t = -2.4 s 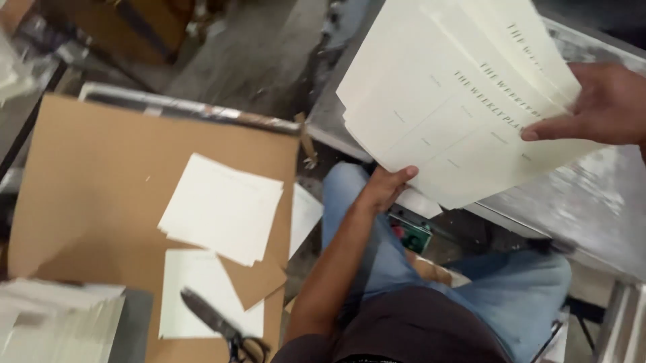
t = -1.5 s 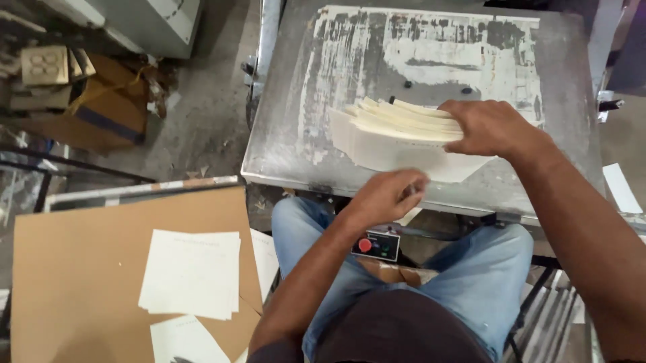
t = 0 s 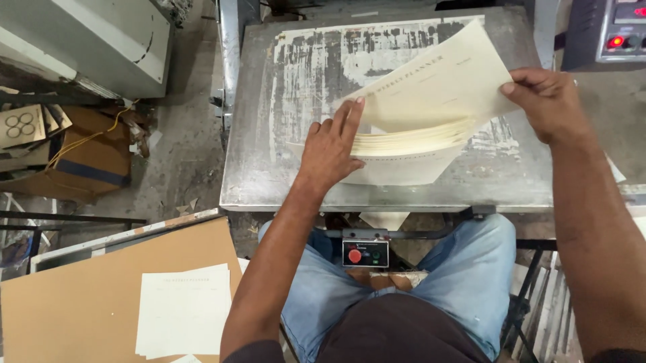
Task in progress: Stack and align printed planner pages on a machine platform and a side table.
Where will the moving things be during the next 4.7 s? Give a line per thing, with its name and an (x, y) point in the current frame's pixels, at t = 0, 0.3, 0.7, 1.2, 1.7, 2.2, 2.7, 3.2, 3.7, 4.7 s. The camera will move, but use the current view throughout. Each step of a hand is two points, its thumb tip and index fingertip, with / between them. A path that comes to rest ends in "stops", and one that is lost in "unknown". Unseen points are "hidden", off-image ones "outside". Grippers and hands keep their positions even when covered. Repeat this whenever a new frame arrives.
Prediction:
stack of cream planner pages: (404, 149) (409, 152) (408, 152) (408, 157) (407, 158) (397, 162) (392, 163) (406, 170) (403, 193) (404, 167)
left hand: (361, 168)/(358, 100) (361, 169)/(360, 102) (358, 171)/(364, 103) (362, 168)/(351, 133) (360, 178)/(362, 117) (352, 171)/(352, 145) (356, 146)/(363, 136) (328, 179)/(304, 120) (353, 206)/(332, 142) (354, 184)/(339, 158)
right hand: (503, 91)/(499, 83) (494, 121)/(493, 111) (491, 132)/(486, 118) (494, 143)/(453, 137) (425, 168)/(446, 100) (433, 171)/(440, 142) (443, 174)/(438, 163) (441, 184)/(447, 159) (431, 193)/(436, 143) (424, 188)/(427, 179)

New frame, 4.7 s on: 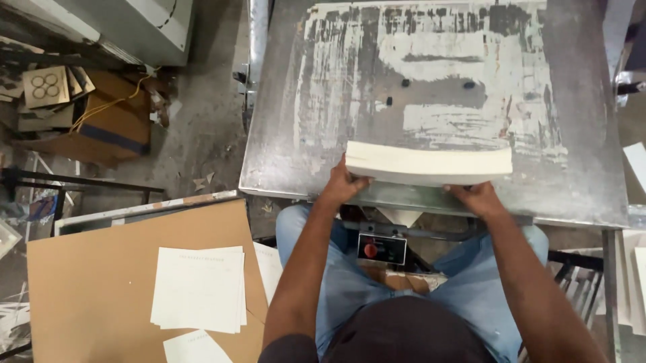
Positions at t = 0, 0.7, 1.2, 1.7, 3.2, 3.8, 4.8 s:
stack of cream planner pages: (428, 164) (368, 161) (175, 235) outside outside stops
left hand: (374, 179)/(359, 150) (314, 233)/(319, 202) (204, 312)/(192, 305) outside outside outside outside
right hand: (447, 186)/(450, 177) (407, 184)/(406, 172) (244, 245)/(243, 216) (148, 330)/(118, 289) (278, 272)/(271, 260) (291, 260)/(285, 248) (300, 259)/(294, 247)

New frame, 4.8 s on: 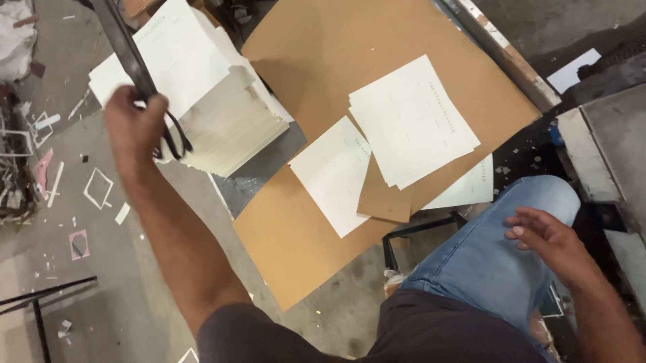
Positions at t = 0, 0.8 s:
large black-handled scissors: (141, 81) (156, 87)
left hand: (160, 106)/(150, 98) (155, 85)/(110, 78)

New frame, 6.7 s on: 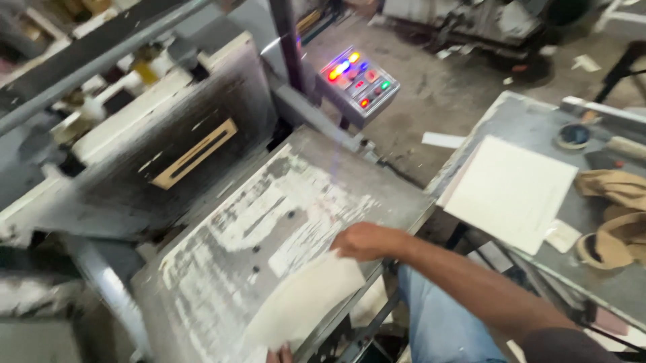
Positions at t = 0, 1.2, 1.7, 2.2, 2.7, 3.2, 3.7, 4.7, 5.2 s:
single cream planner sheet: (303, 302) (307, 256) (300, 259) (298, 261) (297, 262) (296, 256) (288, 262) (239, 202) hidden
left hand: (299, 356)/(296, 354) (314, 314)/(300, 306) (309, 312)/(299, 304) (308, 314)/(293, 305) (305, 316)/(292, 306) outside outside/(372, 360) outside outside
right hand: (338, 255)/(334, 249) (357, 251)/(355, 250) (352, 270)/(345, 248) (355, 268)/(344, 249) (353, 269)/(344, 246) (354, 265)/(344, 241) (338, 270)/(336, 245) (318, 247)/(324, 241) (480, 246)/(491, 218)

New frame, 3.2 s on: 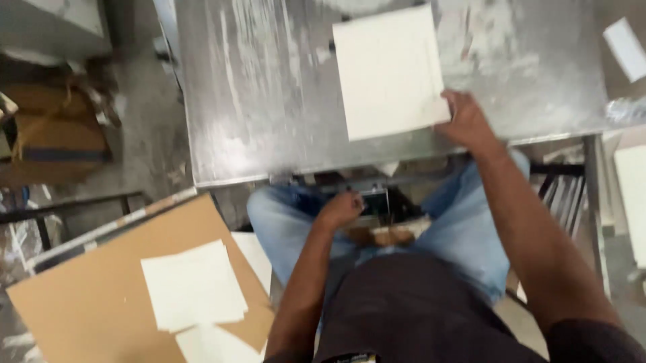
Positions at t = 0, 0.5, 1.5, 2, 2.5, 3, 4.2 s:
single cream planner sheet: (390, 73) (381, 73) outside hidden hidden hidden (373, 94)
single cream planner sheet: (633, 202) (633, 202) (633, 202) (633, 202) outside outside (554, 39)
left hand: (362, 207)/(361, 205) (370, 213)/(372, 204) (365, 224)/(368, 207) (363, 219)/(366, 206) (356, 214)/(361, 201) (365, 213)/(368, 200) (359, 124)/(369, 104)
right hand: (435, 127)/(445, 93) (420, 122)/(436, 92) (444, 84)/(455, 82) (588, 208)/(641, 194) (617, 217)/(638, 206) (613, 213)/(631, 200) (539, 129)/(531, 114)

